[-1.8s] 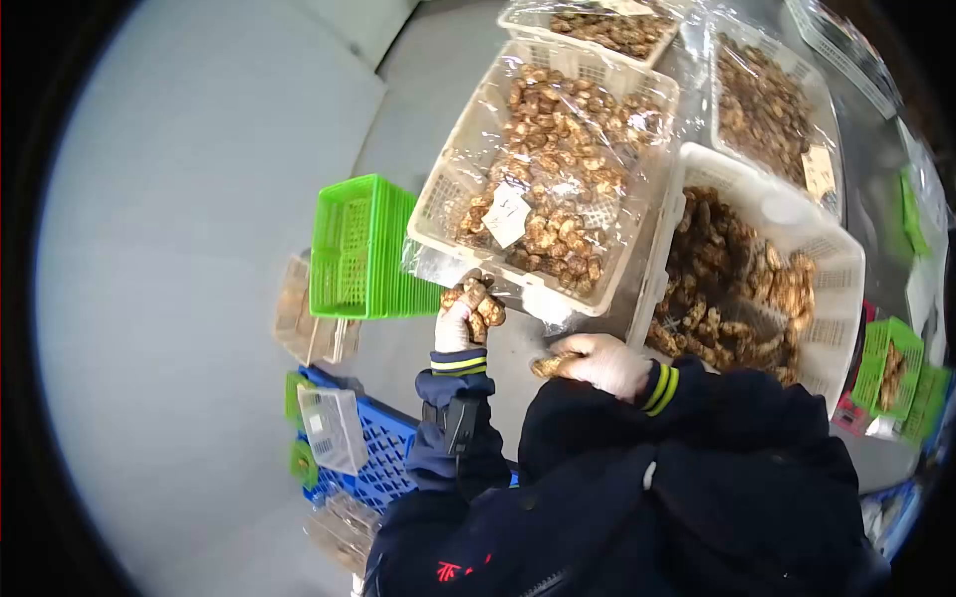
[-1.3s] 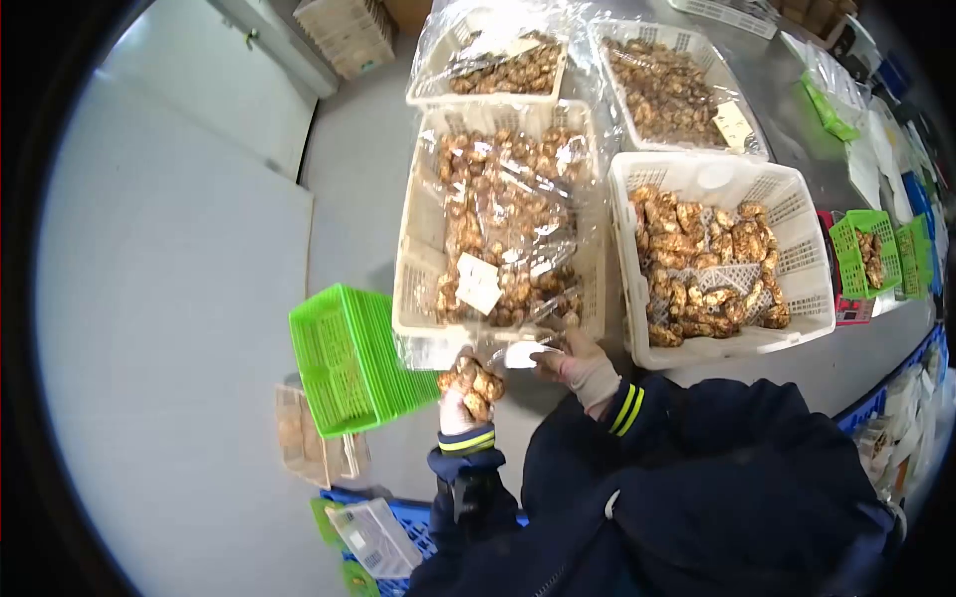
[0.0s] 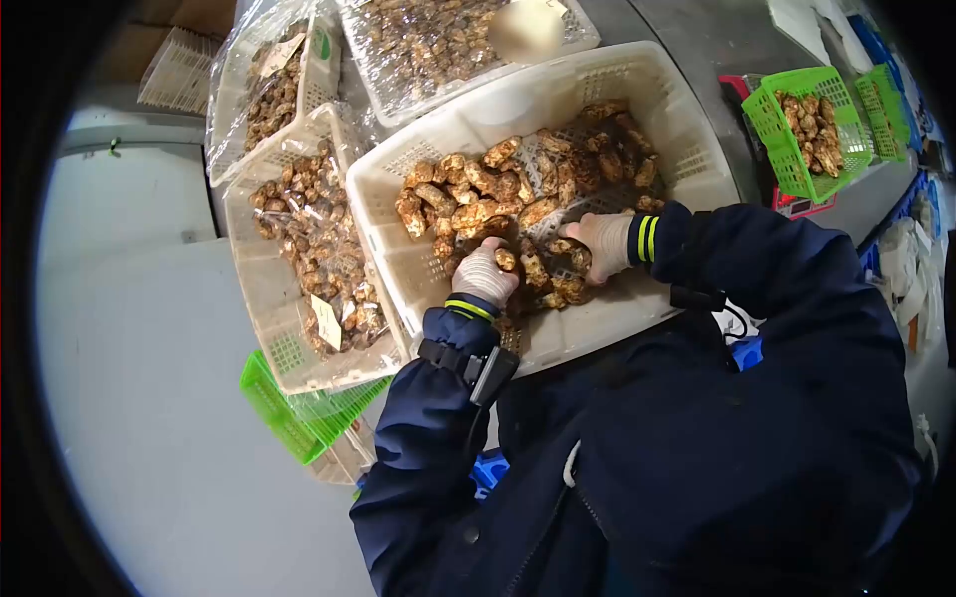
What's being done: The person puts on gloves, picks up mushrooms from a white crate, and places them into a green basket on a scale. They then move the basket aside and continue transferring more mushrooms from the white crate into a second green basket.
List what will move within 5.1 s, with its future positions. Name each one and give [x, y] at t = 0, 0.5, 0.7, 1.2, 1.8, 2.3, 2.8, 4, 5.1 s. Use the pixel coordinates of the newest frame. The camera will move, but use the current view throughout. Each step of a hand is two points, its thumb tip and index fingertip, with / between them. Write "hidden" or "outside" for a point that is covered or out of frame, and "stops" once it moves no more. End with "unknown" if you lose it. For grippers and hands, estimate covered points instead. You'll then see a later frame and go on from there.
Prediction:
handful of brown mushrooms: [520, 263] [533, 273] [526, 271] [547, 269] [635, 178] [809, 130] stops
small bunch of brown mushrooms: hidden hidden hidden hidden hidden hidden hidden [491, 244] [554, 240]
left hand: [510, 276]/[498, 246] [545, 296]/[519, 249] [540, 299]/[524, 246] [543, 294]/[524, 240] [663, 219]/[672, 138] [824, 162]/[818, 120] [619, 300]/[610, 281] [511, 266]/[499, 235] [565, 259]/[560, 231]
right hand: [602, 285]/[576, 244] [573, 308]/[548, 248] [562, 295]/[552, 247] [547, 261]/[544, 273] [702, 185]/[667, 168] [855, 135]/[854, 115] [644, 158]/[629, 137] [499, 179]/[508, 159] [881, 111]/[882, 104]

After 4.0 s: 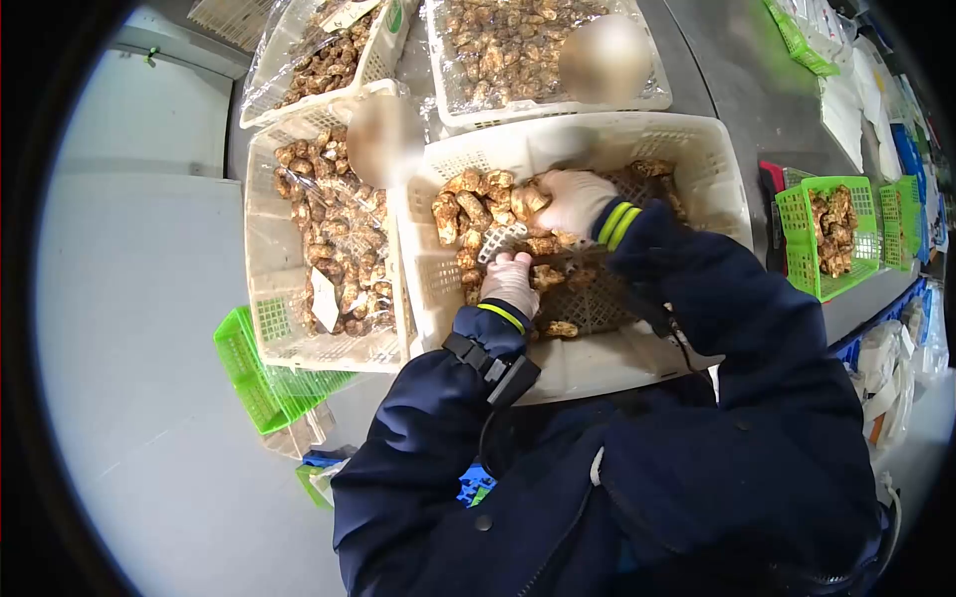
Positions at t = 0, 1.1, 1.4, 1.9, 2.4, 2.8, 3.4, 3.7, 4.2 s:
small bunch of brown mushrooms: [515, 269] [584, 284] [832, 260] [805, 251] [737, 273] [733, 290] [724, 283] [629, 298] [737, 331]
few brown mushrooms: hidden hidden hidden [871, 267] [858, 241] [906, 271] [875, 274] [743, 314] hidden
left hand: [530, 295]/[525, 262] [590, 304]/[590, 276] [845, 267]/[831, 256] [827, 241]/[811, 232] [757, 260]/[737, 250] [751, 277]/[734, 267] [743, 271]/[728, 263] [639, 285]/[624, 268] [755, 329]/[739, 305]
right hand: [546, 211]/[556, 192] [899, 234]/[902, 226] [908, 296]/[904, 281] [886, 296]/[881, 286] [852, 250]/[854, 232] [904, 273]/[896, 238] [857, 270]/[849, 243] [775, 292]/[757, 258] [821, 268]/[814, 274]

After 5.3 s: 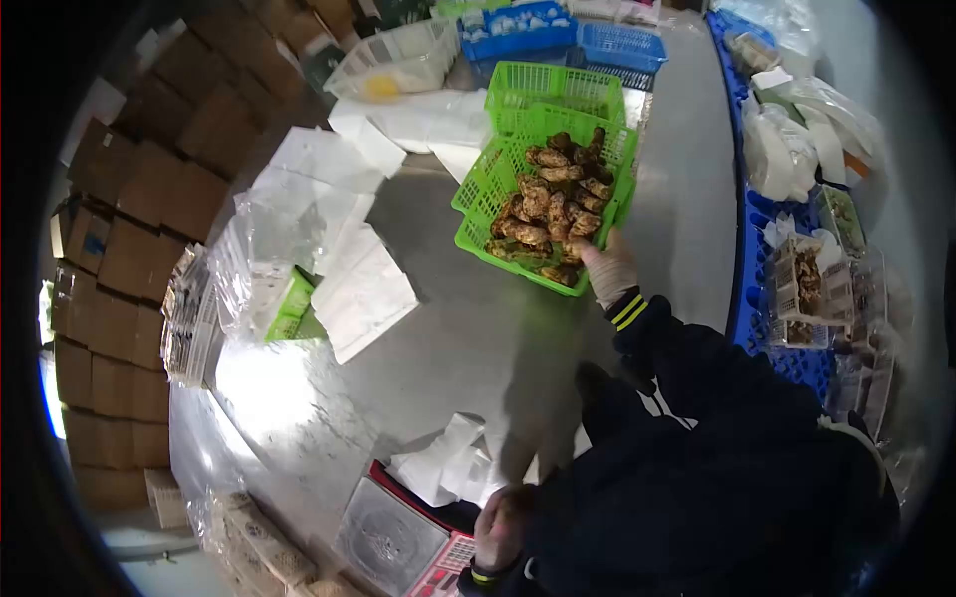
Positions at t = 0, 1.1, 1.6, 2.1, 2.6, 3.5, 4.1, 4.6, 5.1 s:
green plastic basket: [545, 199] [521, 186] [521, 186] [521, 186] [521, 186] hidden hidden hidden hidden
green plastic basket: [554, 93] [505, 25] [352, 501] [369, 564] stops
handful of brown mushrooms: [548, 212] [545, 189] [545, 189] hidden hidden hidden hidden hidden hidden
small bunch of brown mushrooms: [511, 515] [563, 407] outside outside outside hidden hidden hidden hidden
left hand: [498, 505]/[513, 491] [563, 395]/[569, 385] outside outside outside outside outside outside outside
right hand: [585, 241]/[601, 228] [587, 31]/[579, 29] [392, 478]/[388, 471] outside outside outside outside outside outside

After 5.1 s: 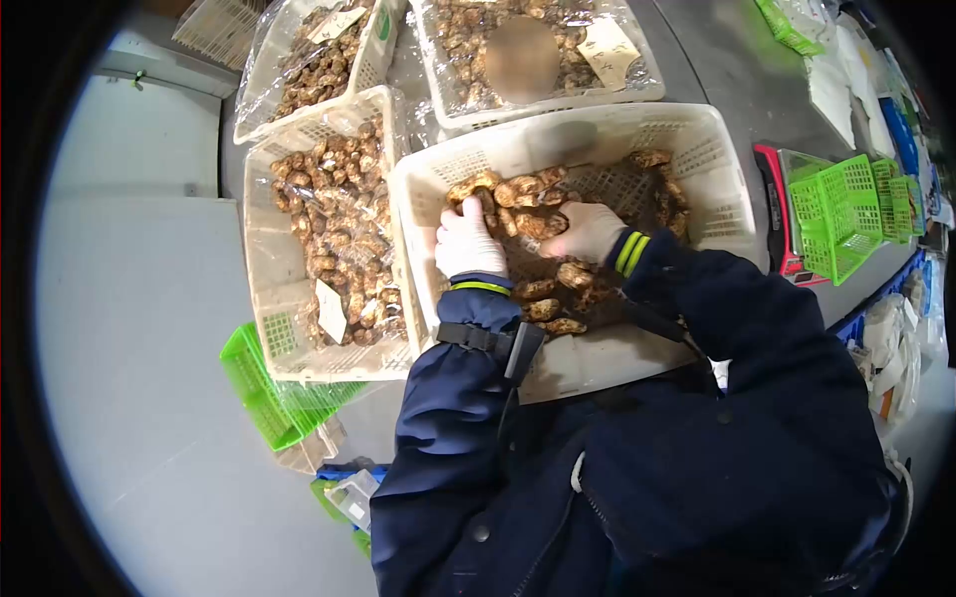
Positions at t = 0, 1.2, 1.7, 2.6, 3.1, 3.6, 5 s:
pair of large brown mushrooms: [481, 204] [456, 380] [420, 428] [444, 412] [456, 385] [488, 353] [380, 421]
brown mushroom: [538, 225] [838, 199] stops
stubby brown mushroom: hidden hidden hidden [584, 231] [583, 266] [596, 292] [446, 354]
left hand: [492, 241]/[472, 205] [389, 409]/[429, 338] [373, 457]/[388, 393] [383, 430]/[422, 394] [395, 386]/[430, 352] [427, 344]/[467, 306] [363, 419]/[368, 398]
right hand: [548, 253]/[569, 211] [670, 210]/[651, 182] [551, 239]/[527, 224] [583, 210]/[564, 206] [556, 260]/[559, 246] [559, 275]/[551, 291] [434, 378]/[427, 346]

